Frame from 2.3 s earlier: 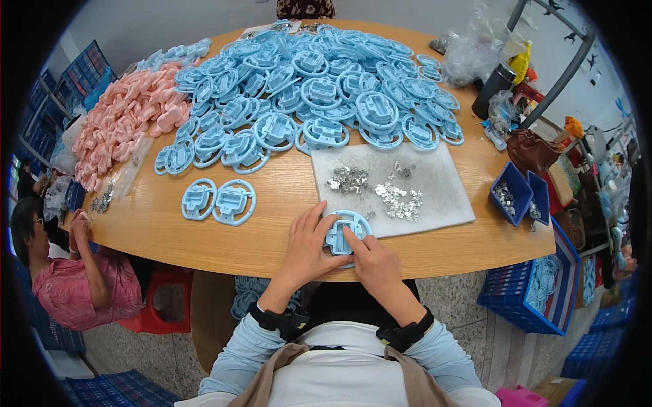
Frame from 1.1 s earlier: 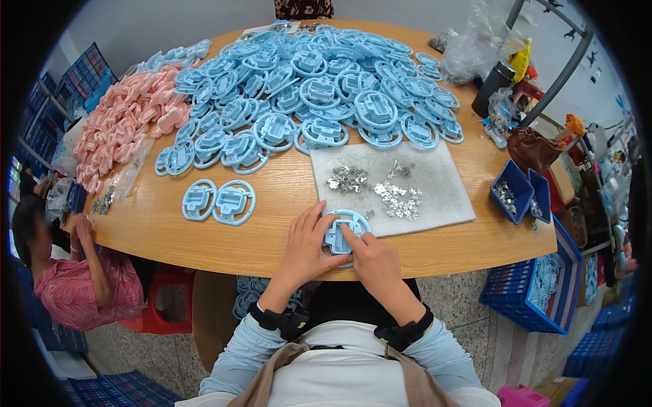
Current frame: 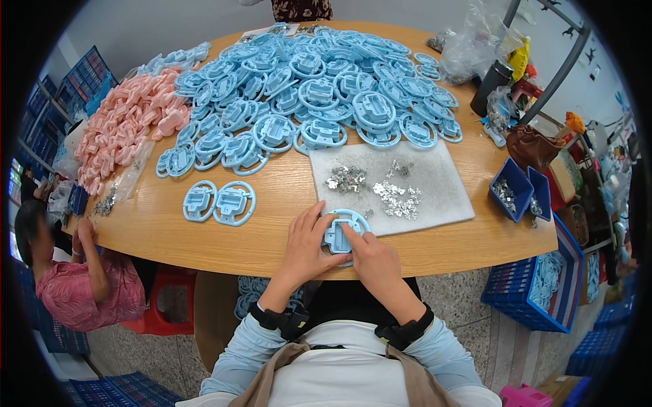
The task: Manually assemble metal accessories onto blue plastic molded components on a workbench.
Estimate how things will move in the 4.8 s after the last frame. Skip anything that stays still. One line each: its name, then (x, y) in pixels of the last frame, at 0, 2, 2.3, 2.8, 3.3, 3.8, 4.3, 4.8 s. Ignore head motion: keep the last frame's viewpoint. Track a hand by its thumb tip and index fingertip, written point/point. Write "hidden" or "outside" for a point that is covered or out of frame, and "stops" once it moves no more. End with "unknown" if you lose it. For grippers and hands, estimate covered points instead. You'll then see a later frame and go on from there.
light blue plastic ring component: (343, 237) (343, 236) (344, 236) (343, 234) (341, 244) (346, 255) (340, 248) (329, 235)
thin metal rod tool: hidden hidden hidden hidden (364, 217) (366, 230) (367, 228) (406, 176)
left hand: (346, 255)/(333, 217) (347, 254)/(334, 218) (342, 249)/(333, 218) (350, 253)/(335, 215) (352, 265)/(331, 224) (338, 256)/(342, 251) (333, 235)/(337, 231) (325, 223)/(324, 220)
right hand: (354, 248)/(345, 226) (357, 251)/(344, 231) (351, 254)/(346, 229) (362, 242)/(354, 223) (359, 236)/(355, 219) (365, 247)/(357, 233) (361, 243)/(353, 229) (405, 178)/(405, 176)

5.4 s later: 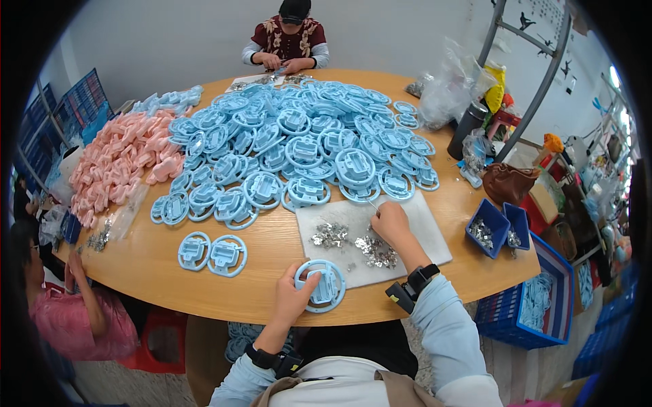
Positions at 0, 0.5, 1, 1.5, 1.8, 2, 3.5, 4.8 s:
light blue plastic ring component: (321, 285) (317, 285) (320, 289) (324, 285) (325, 285) (323, 286) (318, 285) (312, 302)
thin metal rod tool: (373, 206) (362, 236) (348, 251) (352, 260) (333, 259) (323, 267) (316, 274) hidden
left hand: (319, 276)/(312, 265) (321, 262)/(314, 258) (336, 260)/(335, 262) (338, 286)/(321, 257) (334, 299)/(314, 262) (333, 300)/(315, 264) (324, 298)/(313, 267) (299, 295)/(308, 289)
right hand: (376, 217)/(379, 219) (359, 235)/(360, 230) (346, 259)/(345, 254) (344, 263)/(344, 259) (336, 270)/(336, 263) (329, 277)/(327, 268) (323, 285)/(321, 270) (316, 298)/(316, 272)

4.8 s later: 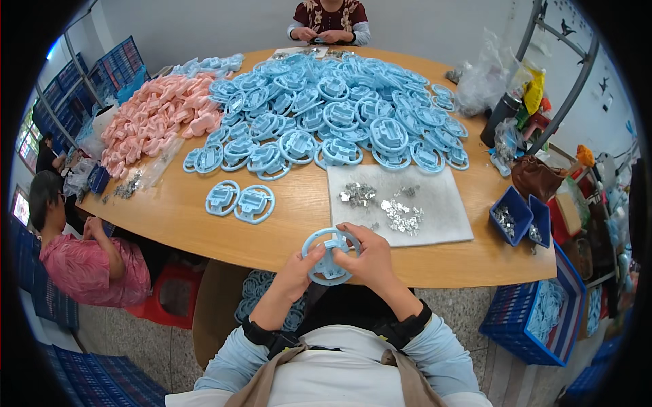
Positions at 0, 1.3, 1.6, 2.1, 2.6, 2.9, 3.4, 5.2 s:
open cardboard box of blue rings: (240, 303) (240, 303) (240, 303) (240, 303) (241, 324) (248, 318) (238, 314) (236, 312)
thin metal rod tool: hidden (378, 249) (384, 248) (392, 243) (398, 235) (399, 237) (396, 243) (398, 275)
left hand: (320, 247)/(329, 245) (261, 339)/(258, 343) (282, 359)/(278, 365) (256, 339)/(256, 343) (292, 385)/(266, 393) (279, 390)/(286, 394) (268, 385)/(275, 389) (254, 226)/(238, 204)
right hand: (336, 251)/(340, 227) (382, 252)/(379, 241) (387, 251)/(382, 240) (393, 246)/(387, 236) (399, 238)/(393, 231) (399, 238)/(393, 230) (397, 245)/(391, 237) (400, 269)/(392, 263)

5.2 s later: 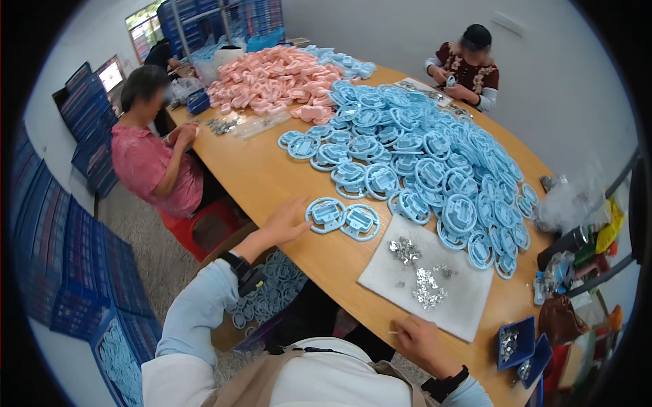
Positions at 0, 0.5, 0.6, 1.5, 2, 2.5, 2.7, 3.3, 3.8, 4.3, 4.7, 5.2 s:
light blue plastic ring component: (326, 215) (319, 236) (315, 241) (374, 273) (377, 276) (375, 276) (375, 276) (374, 277) (375, 277) (377, 278) (377, 276) (382, 278)
thin metal rod tool: (394, 333) (364, 221) (372, 226) (440, 270) (415, 267) (388, 269) (388, 269) (387, 270) (380, 267) (384, 263) (385, 258) (388, 259)
left hand: (310, 224)/(308, 199) (318, 250)/(318, 223) (317, 255)/(315, 225) (368, 290)/(378, 257) (372, 292)/(378, 257) (372, 291)/(378, 258) (371, 291)/(377, 259) (374, 266)/(378, 259) (372, 269)/(378, 263) (368, 290)/(378, 268) (372, 288)/(381, 258) (378, 290)/(386, 261)
right hand: (400, 330)/(396, 320) (364, 230)/(373, 216) (356, 229)/(359, 213) (440, 272)/(441, 269) (409, 268)/(413, 266) (384, 271)/(387, 269) (384, 271)/(387, 268) (383, 270)/(386, 268) (383, 272)/(385, 266) (384, 269)/(385, 267) (386, 268)/(388, 263) (390, 268)/(393, 265)

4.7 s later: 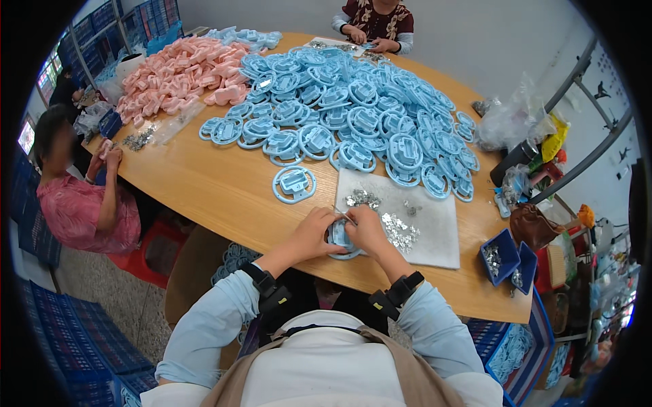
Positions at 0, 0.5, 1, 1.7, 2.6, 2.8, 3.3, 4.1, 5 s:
light blue plastic ring component: (342, 236) (348, 236) (348, 236) (351, 265) (337, 239) (339, 239) (346, 240) (349, 238) (350, 236)
thin metal rod tool: (344, 216) (347, 216) (361, 212) (373, 239) (409, 226) (363, 227) hidden hidden hidden
left hand: (343, 250)/(340, 217) (349, 250)/(346, 218) (349, 251)/(346, 217) (351, 258)/(353, 258) (319, 272)/(319, 266) (335, 255)/(338, 220) (351, 255)/(341, 220) (353, 254)/(344, 220) (355, 249)/(344, 219)
right hand: (349, 226)/(349, 220) (353, 224)/(355, 220) (354, 228)/(362, 212) (358, 257)/(358, 244) (403, 229)/(404, 227) (364, 229)/(365, 226) (348, 229)/(344, 221) (355, 242)/(350, 225) (362, 246)/(351, 228)

